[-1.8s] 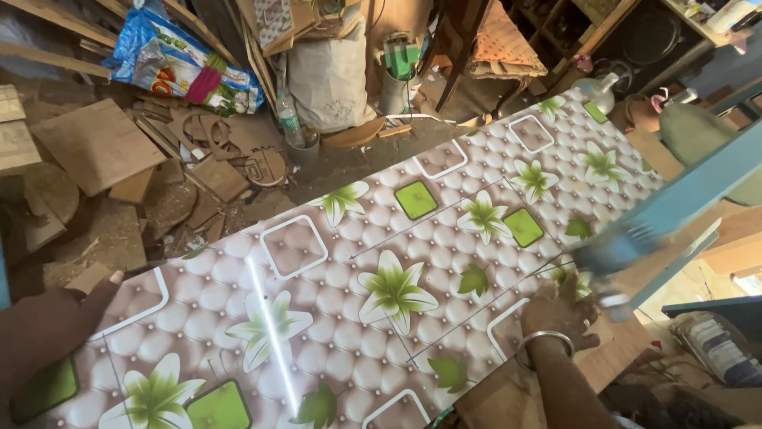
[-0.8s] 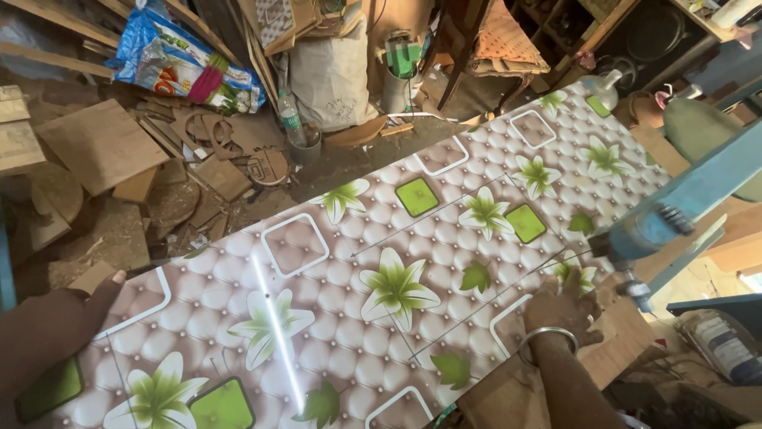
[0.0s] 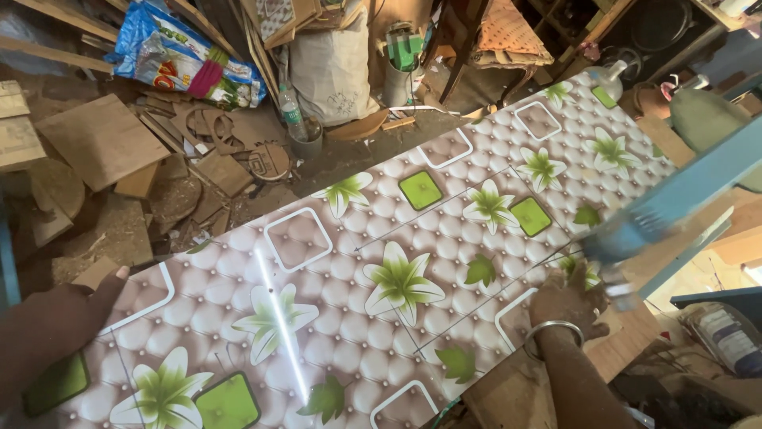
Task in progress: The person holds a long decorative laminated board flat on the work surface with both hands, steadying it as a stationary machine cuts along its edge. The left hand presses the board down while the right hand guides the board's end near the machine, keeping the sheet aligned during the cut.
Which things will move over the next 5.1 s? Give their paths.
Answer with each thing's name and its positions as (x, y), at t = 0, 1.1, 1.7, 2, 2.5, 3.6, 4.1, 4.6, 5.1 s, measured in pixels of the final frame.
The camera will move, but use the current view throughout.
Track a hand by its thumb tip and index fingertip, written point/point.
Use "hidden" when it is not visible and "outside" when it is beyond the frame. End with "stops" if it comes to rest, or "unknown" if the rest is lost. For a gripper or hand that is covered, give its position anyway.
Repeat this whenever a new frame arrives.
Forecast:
left hand: (117, 289)/(108, 295) (106, 304)/(119, 271) (106, 304)/(117, 276) (103, 307)/(116, 276) (111, 293)/(106, 296) (113, 282)/(93, 307) (106, 297)/(110, 283) (103, 308)/(118, 273) (115, 284)/(103, 301)

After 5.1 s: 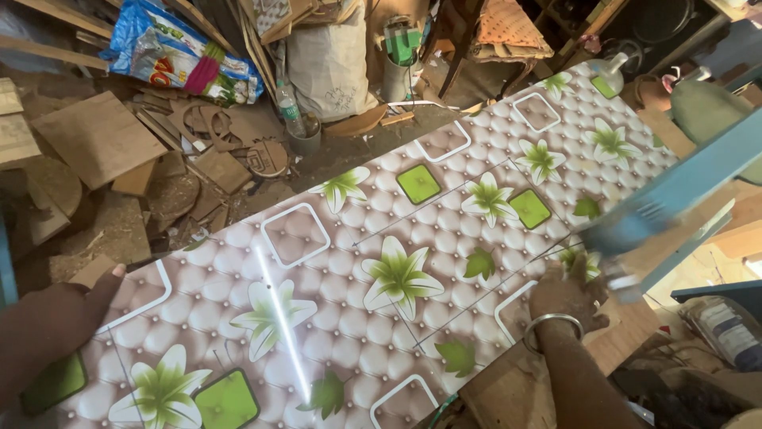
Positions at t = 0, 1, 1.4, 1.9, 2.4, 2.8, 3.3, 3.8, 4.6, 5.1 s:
left hand: (114, 283)/(101, 300) (118, 280)/(99, 306) (118, 278)/(97, 306) (117, 291)/(113, 283) (117, 288)/(111, 290) (109, 304)/(120, 276) (117, 289)/(110, 290) (117, 286)/(113, 285) (106, 299)/(118, 270) (99, 307)/(121, 264)

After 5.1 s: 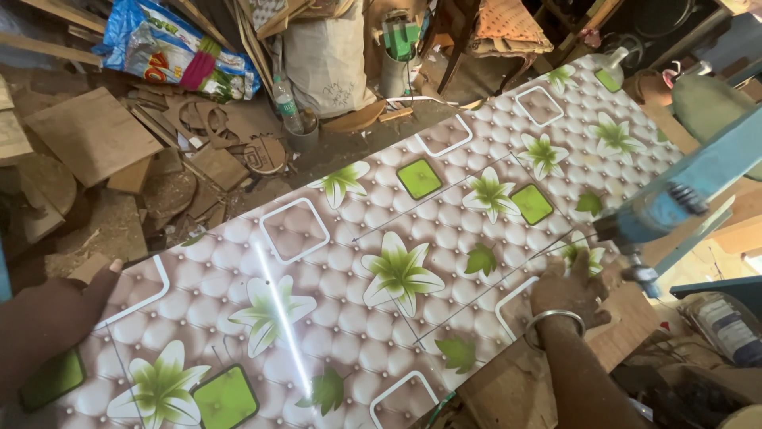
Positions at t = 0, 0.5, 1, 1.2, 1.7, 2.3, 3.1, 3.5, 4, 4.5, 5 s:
left hand: (97, 306)/(119, 263) (111, 285)/(105, 291) (104, 302)/(121, 267) (109, 294)/(116, 270) (103, 300)/(121, 263) (108, 292)/(114, 270) (98, 305)/(120, 263) (109, 293)/(115, 271) (114, 281)/(103, 288) (101, 299)/(121, 263) (109, 294)/(117, 268)

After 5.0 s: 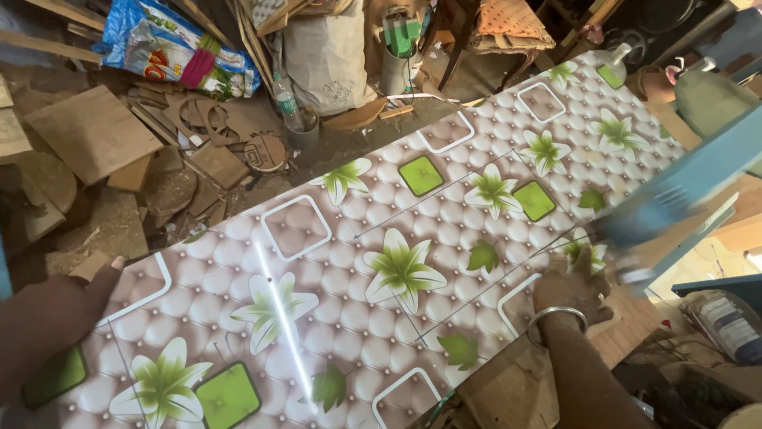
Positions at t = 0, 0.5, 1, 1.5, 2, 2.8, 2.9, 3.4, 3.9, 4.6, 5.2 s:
left hand: (109, 294)/(117, 268) (103, 300)/(118, 264) (112, 283)/(106, 284) (114, 282)/(108, 280) (110, 279)/(102, 283) (114, 278)/(109, 279) (117, 279)/(114, 273) (104, 297)/(118, 262) (113, 287)/(117, 266) (119, 266)/(95, 304) (122, 264)/(96, 298)
right hand: (559, 257)/(590, 248) (562, 257)/(591, 248) (559, 256)/(591, 248) (555, 263)/(569, 251) (560, 258)/(591, 248) (560, 260)/(593, 247) (560, 258)/(593, 247) (563, 259)/(594, 250) (564, 259)/(586, 253) (566, 261)/(590, 250) (559, 266)/(579, 250)

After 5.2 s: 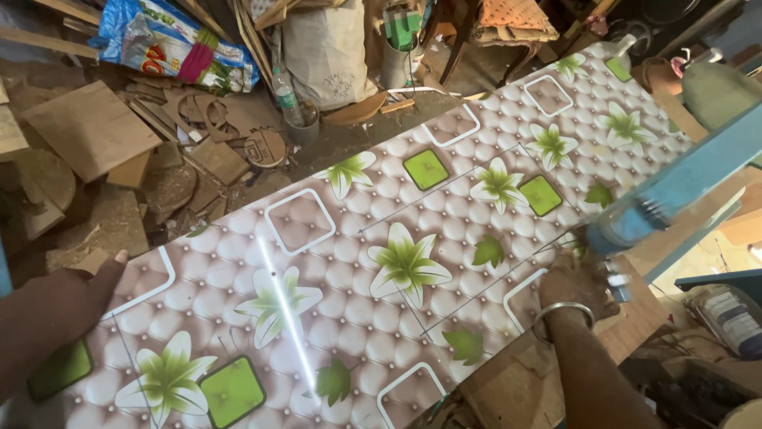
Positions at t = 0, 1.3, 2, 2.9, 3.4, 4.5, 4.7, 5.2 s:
left hand: (119, 260)/(94, 294) (114, 280)/(111, 269) (107, 289)/(115, 260) (115, 260)/(90, 297) (114, 261)/(87, 297) (111, 259)/(86, 297) (110, 257)/(84, 297) (120, 255)/(92, 298)

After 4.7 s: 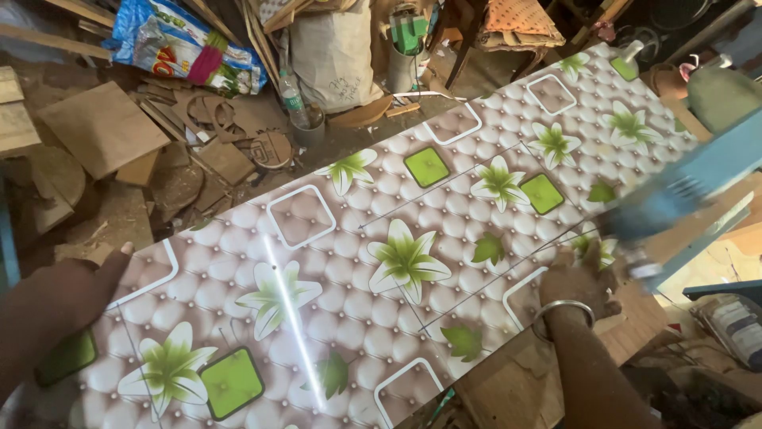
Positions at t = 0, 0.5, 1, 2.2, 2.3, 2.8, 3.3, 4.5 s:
long floral laminated board: (404, 255) (409, 255) (415, 260) (413, 263) (412, 266) (417, 268) (407, 268) (405, 275)
left hand: (123, 251)/(98, 289) (132, 248)/(105, 291) (106, 298)/(110, 276) (119, 293)/(121, 271) (117, 293)/(119, 272) (123, 260)/(96, 304) (117, 265)/(87, 302) (123, 266)/(76, 307)
right hand: (563, 252)/(597, 242) (569, 249)/(594, 246) (569, 254)/(591, 257) (572, 255)/(605, 245) (571, 259)/(606, 247) (576, 278)/(595, 255) (576, 261)/(609, 254) (567, 272)/(607, 259)

